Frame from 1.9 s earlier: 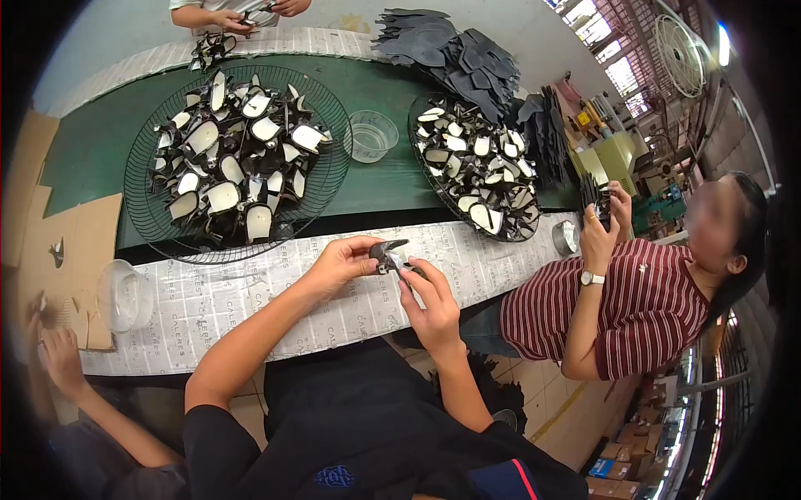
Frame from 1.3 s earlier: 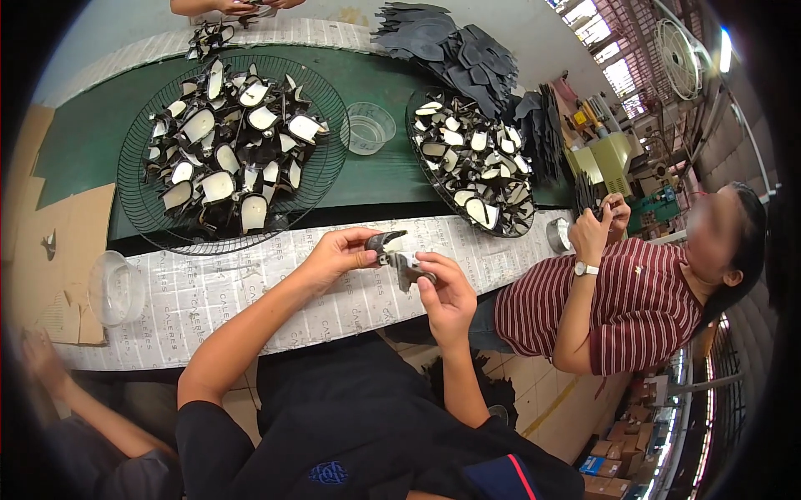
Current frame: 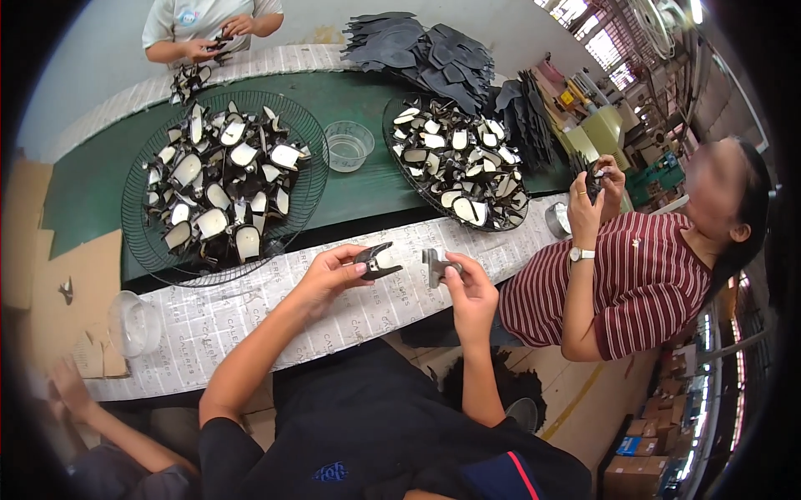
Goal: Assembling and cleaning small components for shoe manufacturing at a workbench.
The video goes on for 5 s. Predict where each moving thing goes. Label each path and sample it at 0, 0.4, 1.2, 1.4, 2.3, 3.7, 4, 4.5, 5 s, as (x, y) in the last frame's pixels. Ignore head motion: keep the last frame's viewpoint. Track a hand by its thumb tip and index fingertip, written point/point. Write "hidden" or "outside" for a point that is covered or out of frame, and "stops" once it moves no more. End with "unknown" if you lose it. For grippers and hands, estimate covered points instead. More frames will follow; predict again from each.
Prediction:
metal clip with cleaning pad: (437, 266) (448, 298) (436, 321) (425, 320) (425, 324) (435, 301) (410, 325) (421, 312) (409, 318)
black and white shoe heel: (376, 261) (392, 297) (382, 314) (379, 312) (385, 327) (378, 324) (369, 319) (370, 315) (363, 311)
left hand: (367, 269)/(374, 256) (377, 309)/(381, 285) (374, 328)/(373, 308) (375, 325)/(371, 305) (384, 343)/(381, 313) (374, 342)/(369, 315) (366, 332)/(361, 310) (361, 326)/(356, 307) (355, 320)/(353, 303)
right hand: (450, 271)/(451, 257) (462, 305)/(468, 285) (439, 333)/(452, 318) (431, 336)/(441, 321) (432, 344)/(435, 328) (437, 313)/(443, 298) (418, 338)/(427, 320) (425, 327)/(435, 312) (418, 329)/(428, 312)

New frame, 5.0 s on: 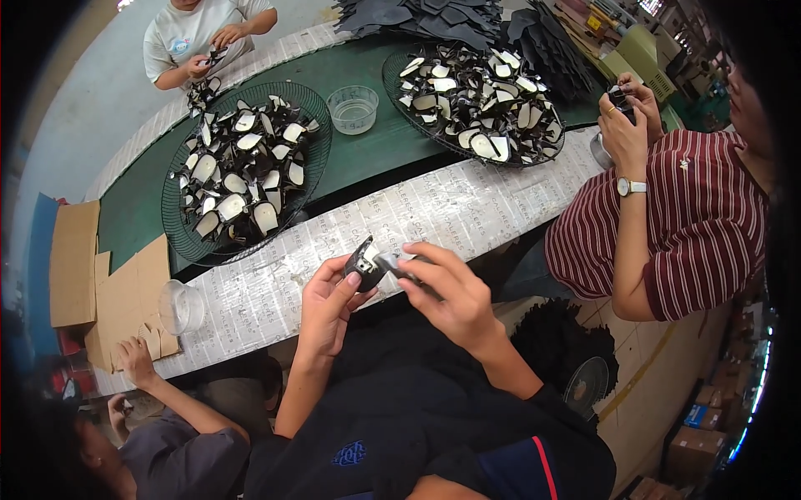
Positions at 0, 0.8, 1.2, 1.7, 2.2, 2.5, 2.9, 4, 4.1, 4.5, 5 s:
metal clip with cleaning pad: (396, 266) (415, 214) (407, 222) (397, 222) (399, 225) (419, 203) (411, 215) (362, 290) (360, 291) (375, 313) (369, 280)
black and white shoe heel: (364, 265) (291, 333) (372, 304) hidden hidden hidden hidden hidden hidden hidden hidden
black and white shoe heel: hidden hidden hidden hidden (430, 110) (371, 114) (331, 257) (346, 286) (347, 285) (355, 284) (355, 287)
left hand: (353, 274)/(356, 258) (290, 340)/(304, 295) (354, 306)/(364, 280) (321, 84)/(313, 66) (435, 124)/(424, 119) (377, 123)/(371, 104) (326, 264)/(322, 242) (341, 295)/(341, 270) (342, 293)/(342, 268) (345, 297)/(345, 270) (352, 301)/(349, 272)
right hand: (411, 277)/(412, 257) (431, 209)/(424, 204) (426, 215)/(418, 211) (417, 215)/(409, 211) (412, 216)/(405, 210) (433, 205)/(428, 198) (426, 213)/(422, 203) (374, 309)/(362, 294) (373, 310)/(363, 294) (392, 315)/(386, 299) (385, 302)/(374, 287)

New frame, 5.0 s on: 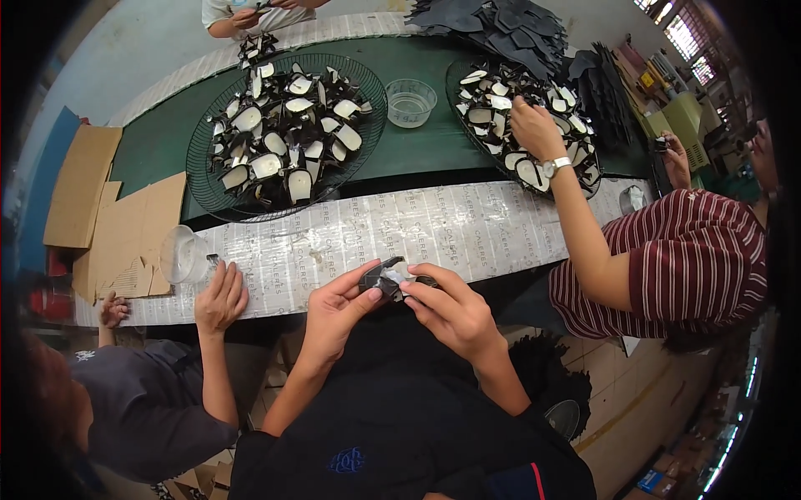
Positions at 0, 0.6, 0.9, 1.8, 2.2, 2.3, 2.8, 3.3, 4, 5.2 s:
metal clip with cleaning pad: (403, 276) (426, 263) (381, 278) (398, 286) (426, 224) (426, 226) (438, 240) (396, 297) (406, 280) (428, 230)
black and white shoe heel: (382, 280) (365, 264) (357, 268) (368, 275) (343, 313) (335, 325) (360, 286) (379, 285) (385, 284) (364, 272)
left hand: (377, 293)/(377, 263) (348, 279)/(352, 257) (345, 277)/(351, 261) (356, 284)/(362, 263) (333, 316)/(352, 276) (325, 329)/(346, 285) (347, 292)/(354, 261) (371, 292)/(375, 263) (381, 302)/(378, 270) (308, 229)/(313, 222)
right hand: (413, 301)/(409, 285) (446, 268)/(450, 249) (393, 292)/(394, 270) (416, 283)/(409, 267) (443, 222)/(435, 215) (444, 223)/(436, 215) (453, 242)/(447, 233) (407, 322)/(404, 304) (417, 301)/(414, 284) (444, 228)/(438, 220)

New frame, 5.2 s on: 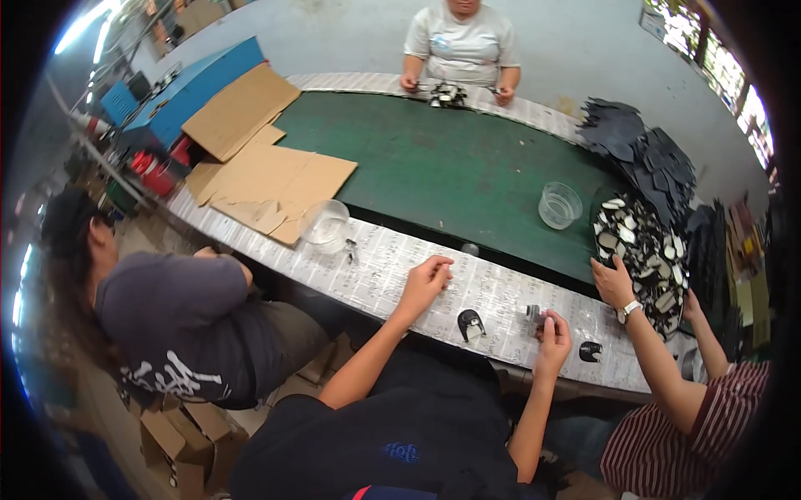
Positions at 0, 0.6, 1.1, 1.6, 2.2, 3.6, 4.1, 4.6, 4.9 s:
metal clip with cleaning pad: (536, 316) (525, 308) (527, 311) (498, 303) hidden (576, 322) (573, 333) (561, 329) (554, 326)
black and white shoe heel: (471, 325) (462, 320) (460, 304) (430, 294) hidden (486, 306) stops
left hand: (446, 267)/(452, 264) (452, 320)/(466, 306) (452, 306)/(459, 297) (417, 293)/(420, 287) (526, 346)/(532, 335) outside unknown
right hand: (549, 320)/(547, 312) (538, 311)/(539, 301) (538, 316)/(540, 305) (508, 308)/(515, 297) (447, 200)/(446, 191) (592, 327)/(589, 314) (586, 332)/(584, 325) (557, 343)/(559, 329) (550, 356)/(549, 344)

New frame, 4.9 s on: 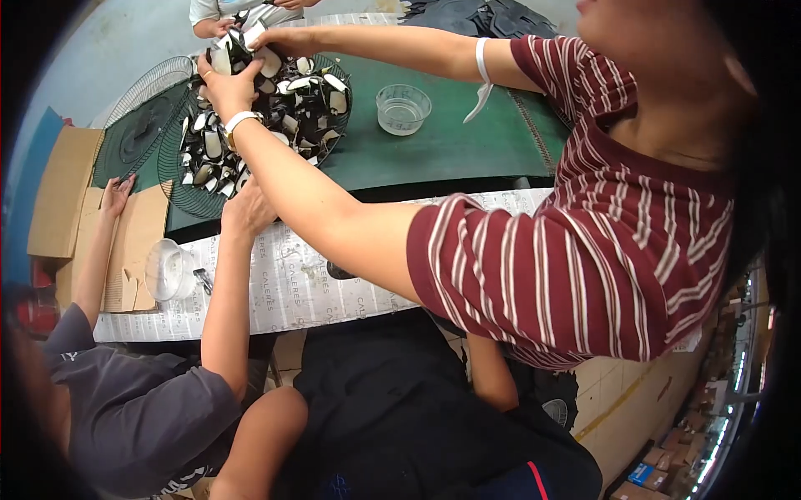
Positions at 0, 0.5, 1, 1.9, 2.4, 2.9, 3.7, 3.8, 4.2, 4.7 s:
metal clip with cleaning pad: (445, 243) (430, 243) (428, 245) (432, 247) (421, 235) stops
black and white shoe heel: (339, 270) (339, 270) (339, 270) (339, 270) (339, 270) (339, 270) (339, 270) (339, 270) (342, 267) (330, 138)
left hand: (283, 190)/(291, 168) (266, 191)/(308, 172) (268, 184)/(297, 152) (300, 265)/(299, 254) (330, 274)/(331, 274) (326, 274)/(326, 275) (320, 267)/(319, 252) (336, 270)/(332, 249) (339, 276)/(336, 264) (319, 165)/(305, 135)
right hand: (461, 268)/(457, 254) (449, 243)/(447, 232) (447, 243)/(444, 230) (449, 245)/(447, 233) (443, 231)/(438, 220) stops

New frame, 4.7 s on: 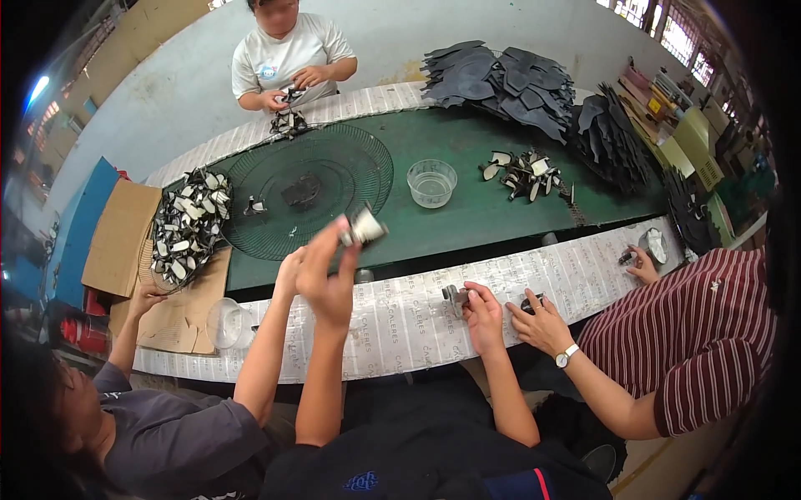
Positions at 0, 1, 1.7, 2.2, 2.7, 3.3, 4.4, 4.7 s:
black and white shoe heel: (364, 227) (281, 163) stops
black and white shoe heel: (254, 206) (262, 208) (400, 316) (378, 449) (374, 441) (369, 427) (389, 381) (389, 366)
left hand: (358, 246)/(344, 222) (270, 203)/(264, 200) (385, 308)/(390, 287) (392, 446)/(393, 404) (389, 432)/(413, 404) (377, 424)/(415, 415) (389, 389)/(393, 368) (395, 376)/(391, 356)

